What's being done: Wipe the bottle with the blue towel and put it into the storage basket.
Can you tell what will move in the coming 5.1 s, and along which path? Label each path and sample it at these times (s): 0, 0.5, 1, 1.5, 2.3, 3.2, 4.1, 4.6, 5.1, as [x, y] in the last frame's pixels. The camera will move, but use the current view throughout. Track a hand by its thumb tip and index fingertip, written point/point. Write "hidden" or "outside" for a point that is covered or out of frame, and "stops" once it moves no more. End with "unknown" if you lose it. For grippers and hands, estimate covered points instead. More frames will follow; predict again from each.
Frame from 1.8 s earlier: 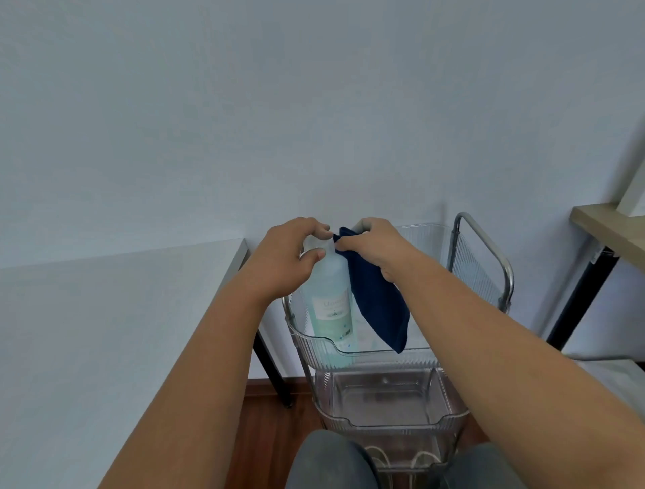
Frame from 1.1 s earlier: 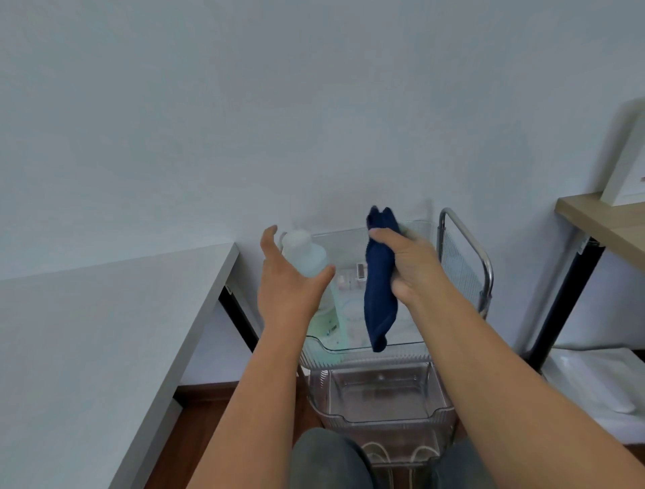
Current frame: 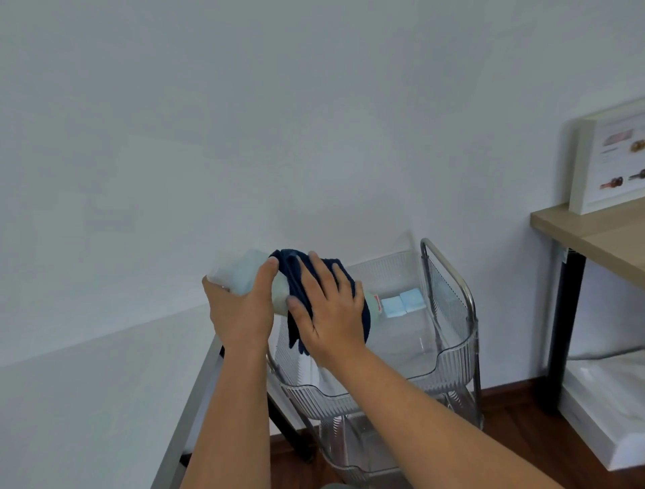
translucent bottle of green liquid: [281, 288] [280, 271] [300, 275] [308, 282] [312, 280] [318, 321] [290, 285] [289, 300] [292, 294]
dark blue towel: [312, 287] [299, 258] [376, 301] [355, 286] [379, 295] [370, 321] [325, 286] [354, 297] [378, 316]
left hand: [270, 258]/[235, 264] [288, 279]/[254, 243] [291, 285]/[262, 230] [306, 268]/[267, 242] [300, 281]/[258, 247] [320, 349]/[287, 289] [300, 290]/[284, 263] [300, 325]/[281, 276] [311, 313]/[280, 265]
right hand: [293, 292]/[299, 257] [290, 238]/[274, 227] [373, 266]/[361, 263] [357, 279]/[350, 256] [382, 267]/[374, 257] [362, 290]/[348, 291] [314, 261]/[298, 243] [346, 263]/[330, 259] [358, 265]/[355, 282]

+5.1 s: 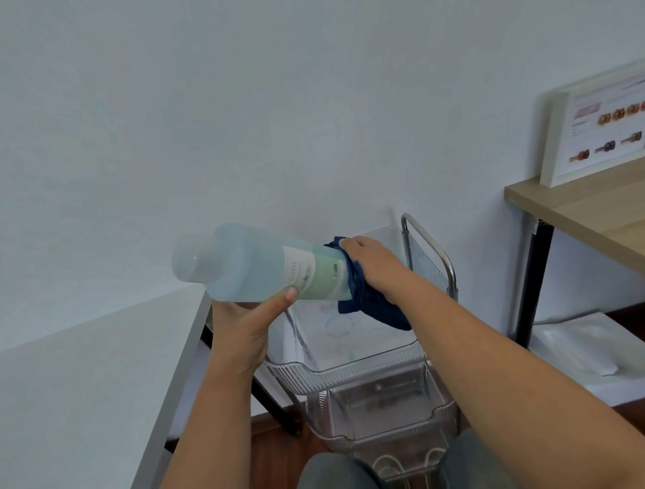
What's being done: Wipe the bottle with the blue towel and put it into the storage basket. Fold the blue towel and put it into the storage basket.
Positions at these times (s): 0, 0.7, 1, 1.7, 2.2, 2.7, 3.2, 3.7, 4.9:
translucent bottle of green liquid: [277, 269] [257, 282] [251, 284] [270, 301] [274, 298] [272, 334] stops
dark blue towel: [363, 290] [276, 261] [333, 281] [368, 298] [383, 289] [354, 285] [364, 290] [325, 288] [337, 303]
left hand: [297, 288]/[262, 240] [299, 302]/[274, 262] [282, 301]/[253, 259] [300, 299]/[266, 277] [297, 295]/[237, 264] [347, 282]/[327, 263] [334, 284]/[338, 281] [334, 228]/[332, 229] [312, 290]/[291, 258]
right hand: [342, 240]/[339, 258] [269, 238]/[242, 230] [319, 251]/[307, 261] [359, 262]/[351, 270] [384, 241]/[375, 247] [341, 236]/[333, 249] [370, 230]/[358, 236] [345, 261]/[347, 230] [353, 256]/[349, 240]

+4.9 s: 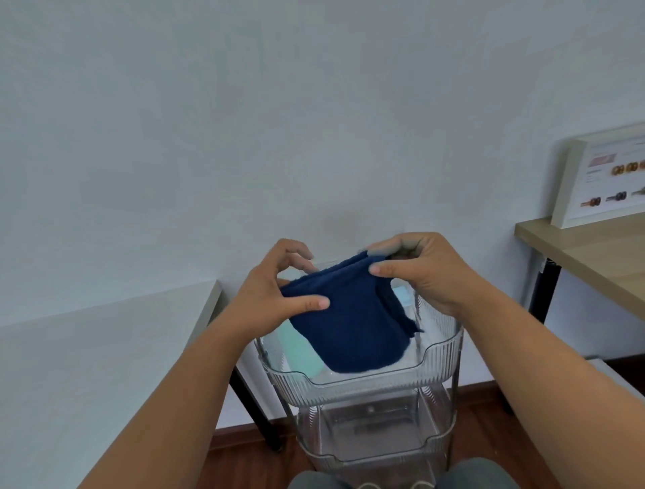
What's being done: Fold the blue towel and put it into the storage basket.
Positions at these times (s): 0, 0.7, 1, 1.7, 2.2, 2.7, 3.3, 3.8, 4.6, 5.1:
translucent bottle of green liquid: [295, 341] [295, 341] [295, 341] [295, 341] [264, 303] [257, 309] [259, 314] [258, 313] [265, 309] [265, 309]
dark blue towel: [353, 316] [365, 312] [369, 330] [364, 350] [356, 353] [408, 349] [399, 352] [342, 388] [360, 345] [380, 350]
left hand: [330, 300]/[312, 267] [338, 293]/[347, 282] [337, 300]/[337, 278] [311, 296]/[251, 244] [300, 302]/[269, 274] [300, 305]/[270, 276] [301, 306]/[269, 278] [306, 300]/[267, 272] [268, 285]/[259, 277] [257, 302]/[258, 286]
right hand: [372, 272]/[371, 256] [395, 274]/[375, 267] [392, 293]/[379, 285] [334, 372]/[347, 337] [329, 364]/[326, 340] [383, 345]/[401, 326] [365, 364]/[398, 325] [318, 382]/[329, 387] [341, 354]/[345, 352] [365, 363]/[361, 357]

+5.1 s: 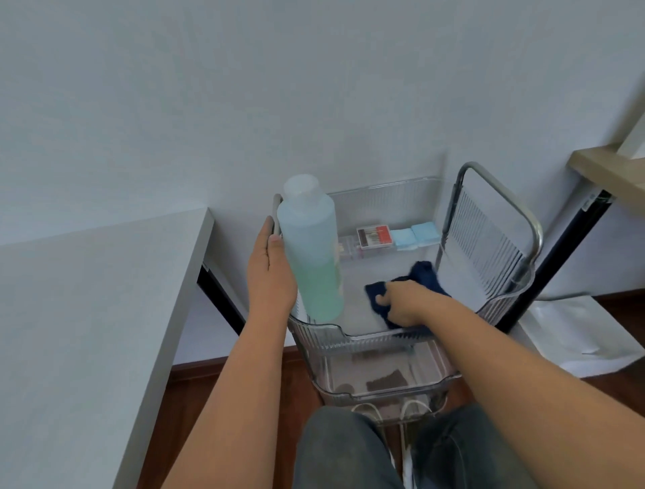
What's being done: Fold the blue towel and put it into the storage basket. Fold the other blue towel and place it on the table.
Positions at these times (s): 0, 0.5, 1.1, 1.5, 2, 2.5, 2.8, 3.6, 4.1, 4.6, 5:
dark blue towel: [408, 292] [433, 295] [353, 337] [432, 303] [391, 286] [429, 294] [404, 286] [340, 331] [210, 387] outside [100, 375]
left hand: [271, 236]/[268, 216] [272, 236]/[265, 216] [275, 237]/[268, 217] [273, 237]/[267, 216] [276, 236]/[268, 216] [274, 238]/[266, 216] [276, 249]/[251, 225] [365, 298]/[332, 261] [84, 446]/[110, 396] outside [43, 335]/[44, 352]
right hand: [391, 307]/[383, 299] [415, 306]/[419, 310] [328, 334]/[334, 337] [425, 304]/[429, 304] [366, 293]/[358, 273] [410, 302]/[407, 298] [408, 268]/[390, 261] [360, 267]/[353, 252] [269, 327]/[225, 272] [14, 369]/outside [141, 323]/[122, 316]

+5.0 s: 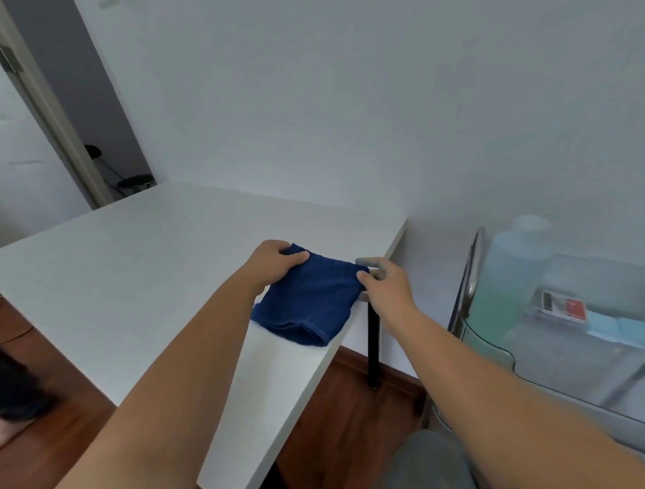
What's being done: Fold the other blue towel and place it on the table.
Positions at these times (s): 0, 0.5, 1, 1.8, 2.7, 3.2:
translucent bottle of green liquid: [507, 287] [507, 287] [507, 287] [519, 275] [509, 267] [510, 253]
dark blue towel: [310, 296] [324, 303] [320, 307] [302, 299] stops
left hand: [308, 254]/[300, 265] [319, 309]/[320, 276] [306, 292]/[312, 268] [522, 275]/[485, 212] [528, 263]/[495, 210] [526, 246]/[499, 203]
right hand: [360, 275]/[354, 264] [335, 314]/[350, 280] [335, 301]/[349, 272] [536, 198]/[524, 199] [524, 218]/[523, 181] [529, 202]/[524, 166]

